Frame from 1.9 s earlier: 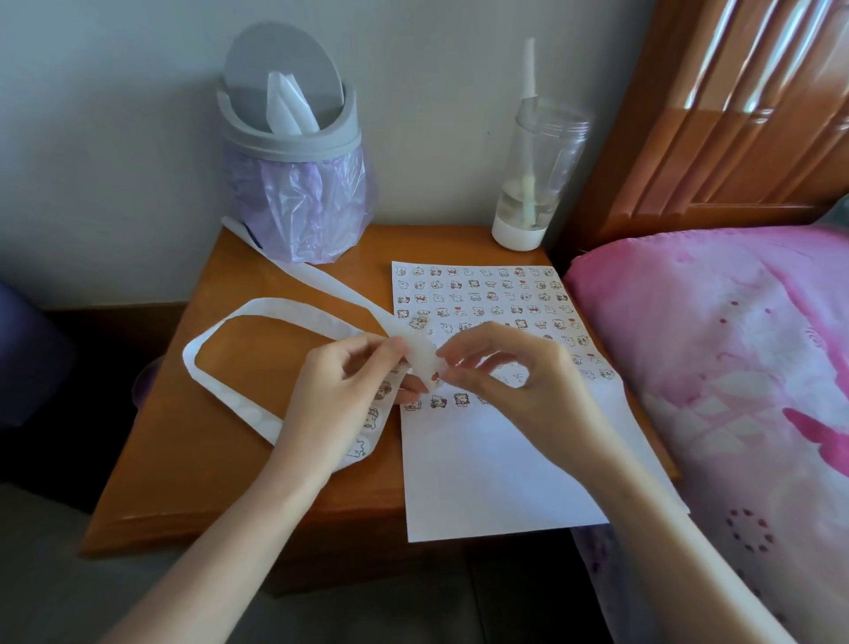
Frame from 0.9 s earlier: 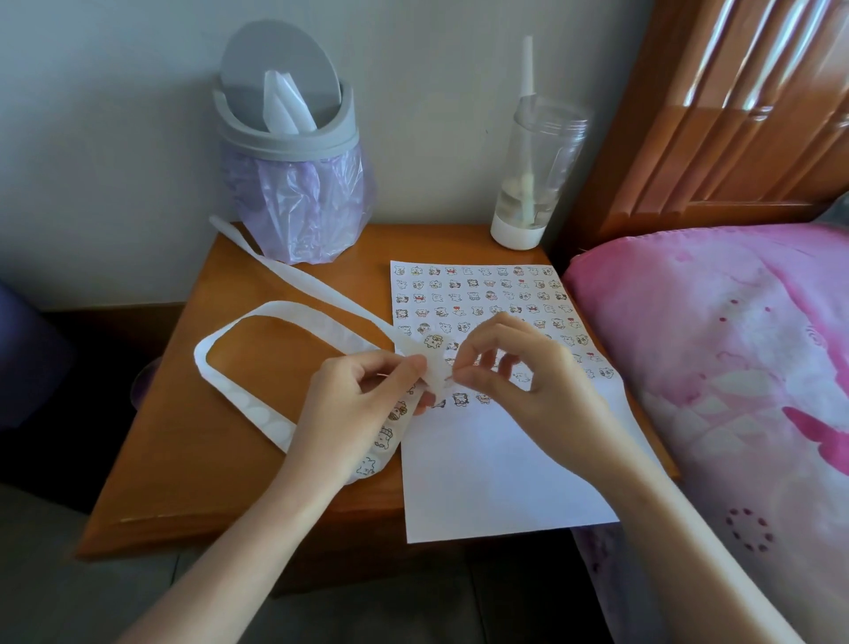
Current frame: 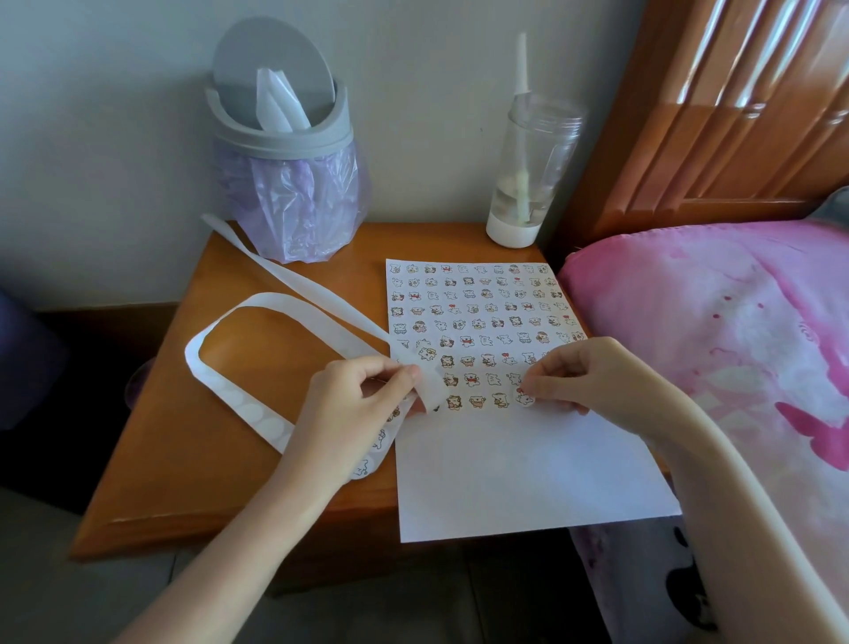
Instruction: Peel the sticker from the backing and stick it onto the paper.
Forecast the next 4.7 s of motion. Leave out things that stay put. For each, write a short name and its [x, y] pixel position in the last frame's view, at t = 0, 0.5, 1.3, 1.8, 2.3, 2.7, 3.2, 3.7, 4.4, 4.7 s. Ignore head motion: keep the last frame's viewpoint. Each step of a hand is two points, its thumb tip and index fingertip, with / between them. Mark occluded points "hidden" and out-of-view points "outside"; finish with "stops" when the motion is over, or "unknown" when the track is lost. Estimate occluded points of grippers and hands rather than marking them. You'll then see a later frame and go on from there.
long white sticker backing strip: [426, 376] [426, 377] [426, 379] [427, 381] [428, 381] [419, 357] [418, 345] [421, 368] [431, 376] [433, 378]
round cartoon sticker: hidden hidden hidden hidden hidden hidden [439, 371] [440, 376] [542, 372] [551, 390]
left hand: [416, 364]/[418, 361] [417, 364]/[419, 360] [416, 367]/[416, 360] [416, 370]/[416, 362] [417, 369]/[419, 362] [407, 342]/[420, 356] [405, 321]/[436, 348] [430, 349]/[441, 362] [427, 365]/[433, 366] [424, 366]/[428, 361]
right hand: [516, 384]/[517, 386] [516, 386]/[520, 388] [513, 393]/[533, 366] [513, 404]/[529, 375] [514, 382]/[532, 369] [485, 337]/[483, 341] [446, 369]/[444, 351] [446, 370]/[440, 361] [542, 362]/[540, 367] [545, 380]/[544, 382]

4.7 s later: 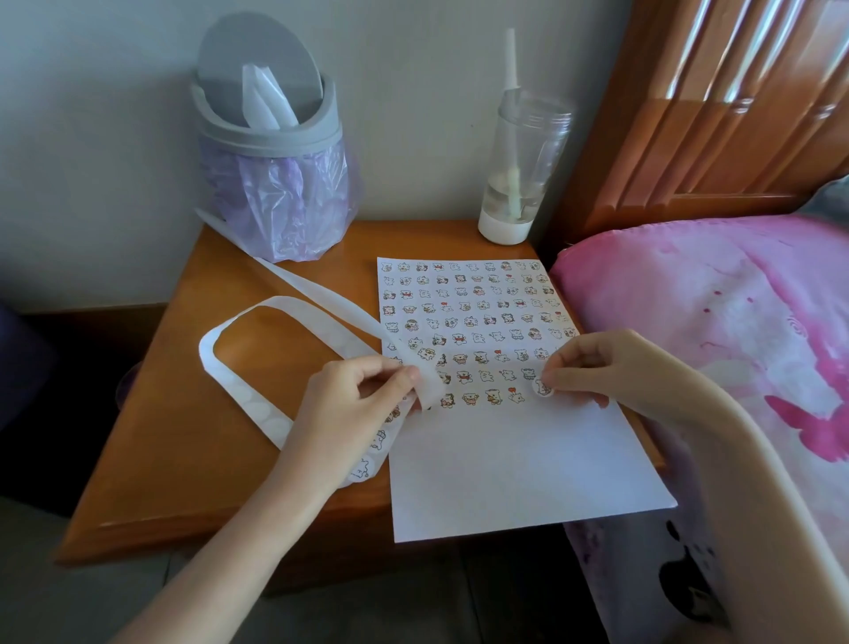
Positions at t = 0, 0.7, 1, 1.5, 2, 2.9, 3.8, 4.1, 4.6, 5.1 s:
long white sticker backing strip: [424, 376] [425, 378] [426, 378] [426, 378] [425, 379] [425, 381] [410, 343] [418, 341] [423, 363] [423, 362]
round cartoon sticker: hidden hidden hidden hidden hidden hidden [426, 373] [438, 369] [438, 377] [534, 361]
left hand: [415, 364]/[419, 359] [415, 365]/[413, 355] [415, 366]/[414, 355] [414, 367]/[416, 359] [414, 367]/[416, 362] [415, 369]/[418, 365] [394, 325]/[413, 336] [402, 324]/[429, 349] [426, 349]/[436, 362] [425, 361]/[435, 370]
right hand: [537, 376]/[535, 379] [532, 386]/[536, 385] [531, 386]/[535, 385] [530, 389]/[535, 386] [518, 381]/[543, 361] [501, 386]/[544, 358] [429, 367]/[436, 342] [441, 362]/[437, 350] [443, 370]/[437, 366] [533, 352]/[531, 355]

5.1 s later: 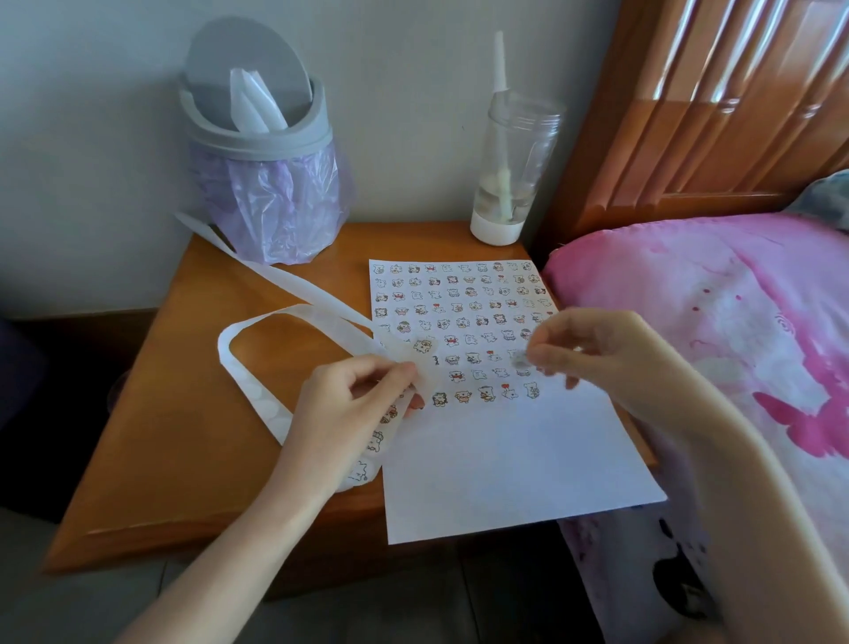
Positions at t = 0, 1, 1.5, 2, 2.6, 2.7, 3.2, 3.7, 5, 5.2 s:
long white sticker backing strip: [414, 364] [426, 378] [426, 379] [427, 380] [427, 382] [427, 382] [409, 358] [410, 342] [428, 372] [428, 373]
round cartoon sticker: [524, 361] [552, 391] [552, 391] [550, 392] [550, 393] [550, 393] [546, 383] stops
round cartoon sticker: hidden hidden hidden hidden hidden hidden hidden [433, 373] [574, 376] [570, 382]
left hand: [416, 363]/[426, 372] [420, 373]/[424, 374] [420, 373]/[424, 374] [420, 373]/[426, 377] [419, 374]/[422, 375] [418, 374]/[421, 375] [403, 354]/[414, 356] [393, 320]/[426, 339] [423, 368]/[433, 364] [421, 367]/[432, 370]
right hand: [523, 352]/[521, 355] [549, 385]/[550, 386] [544, 386]/[545, 387] [536, 388]/[548, 379] [543, 394]/[552, 369] [541, 387]/[549, 369] [509, 333]/[503, 331] [441, 362]/[430, 357] [573, 366]/[570, 368] [566, 374]/[564, 374]

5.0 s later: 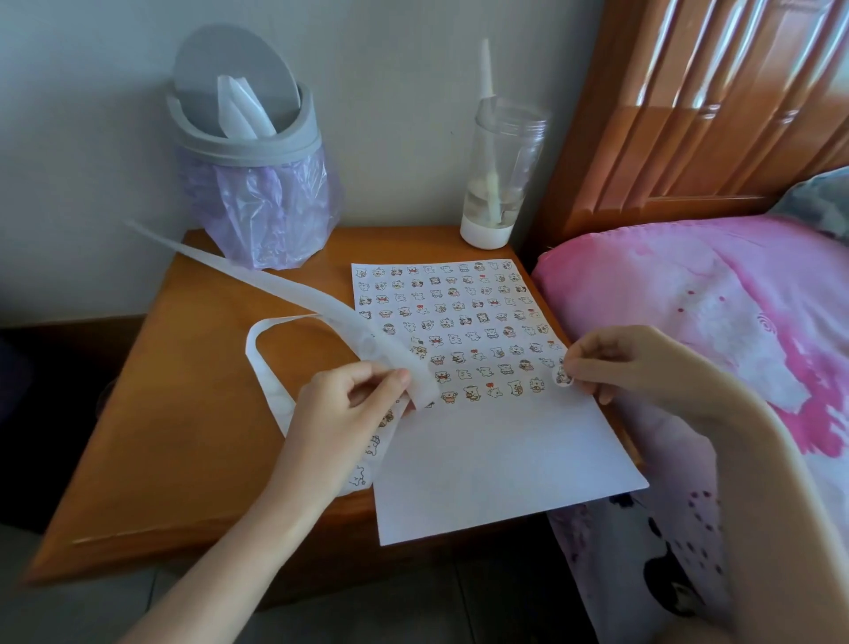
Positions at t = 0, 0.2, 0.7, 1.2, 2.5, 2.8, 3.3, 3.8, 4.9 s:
long white sticker backing strip: [417, 376] [416, 376] [416, 377] [417, 377] [415, 380] [415, 379] [394, 346] [399, 342] [404, 348]
left hand: [411, 371]/[422, 368] [409, 370]/[420, 373] [409, 372]/[418, 371] [410, 371]/[418, 371] [406, 372]/[412, 374] [406, 372]/[413, 375] [377, 327]/[399, 342] [409, 349]/[425, 360] [412, 358]/[424, 363]
right hand: [561, 368]/[558, 370] [554, 376]/[552, 375] [554, 375]/[552, 375] [550, 375]/[550, 376] [540, 366]/[552, 362] [541, 368]/[549, 364] [426, 372]/[417, 351] [433, 362]/[422, 352] [432, 369]/[423, 360]

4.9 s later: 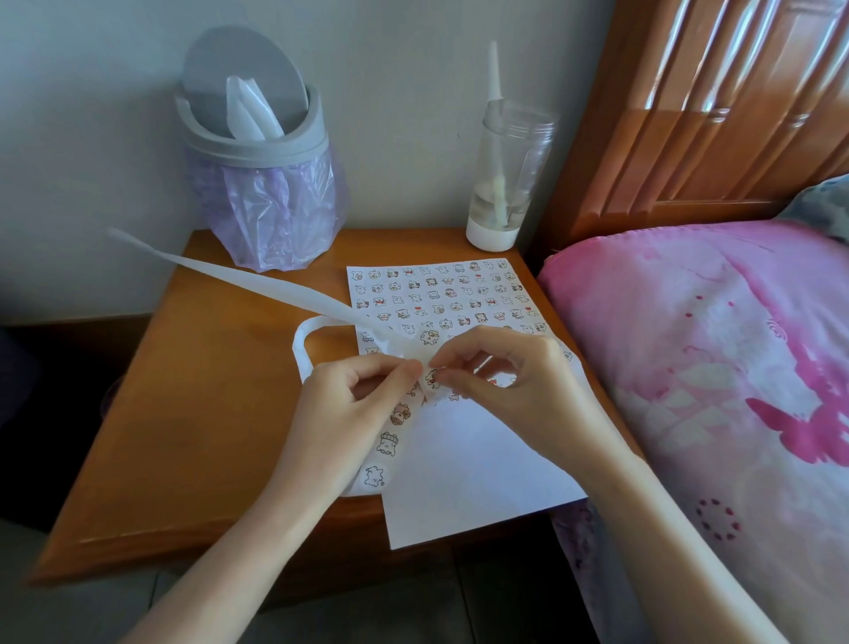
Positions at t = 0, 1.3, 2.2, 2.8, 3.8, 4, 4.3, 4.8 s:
long white sticker backing strip: [410, 351] [420, 376] stops
round cartoon sticker: [432, 378] [578, 372] [575, 381] stops
left hand: [418, 361]/[430, 366] [412, 376]/[421, 385] stops
right hand: [439, 372]/[429, 363] [578, 367]/[573, 368] [572, 372]/[568, 373] [561, 376]/[565, 374] [549, 371]/[572, 361] [568, 358]/[577, 356] [555, 372]/[572, 359] [560, 377]/[573, 360]

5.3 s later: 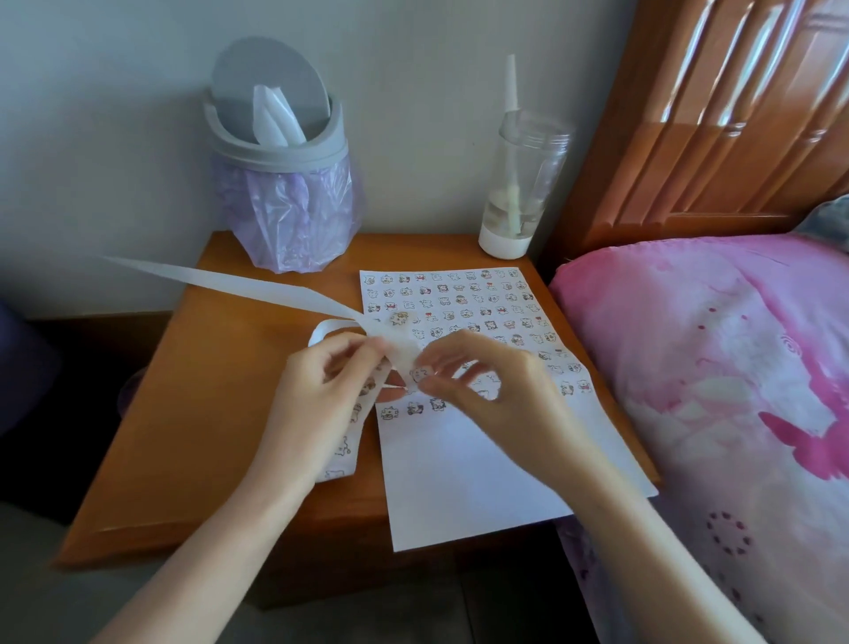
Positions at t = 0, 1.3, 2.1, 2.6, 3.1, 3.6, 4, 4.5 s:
long white sticker backing strip: [398, 345] [392, 372] [394, 374] [396, 375] [393, 373] [389, 366] [380, 347] [382, 336]
round cartoon sticker: [419, 376] [399, 435] [392, 443] stops
left hand: [384, 331]/[402, 341] [380, 358]/[393, 372] [384, 364]/[392, 380] [385, 366]/[390, 383] [385, 367]/[393, 388] [377, 357]/[387, 375] [360, 328]/[384, 348] [388, 342]/[402, 358]
right hand: [422, 377]/[415, 366] [403, 422]/[403, 425] [395, 430]/[395, 434] [392, 431]/[392, 433] [380, 439]/[412, 413] [407, 393]/[420, 386] [407, 372]/[410, 352] [404, 358]/[399, 348]

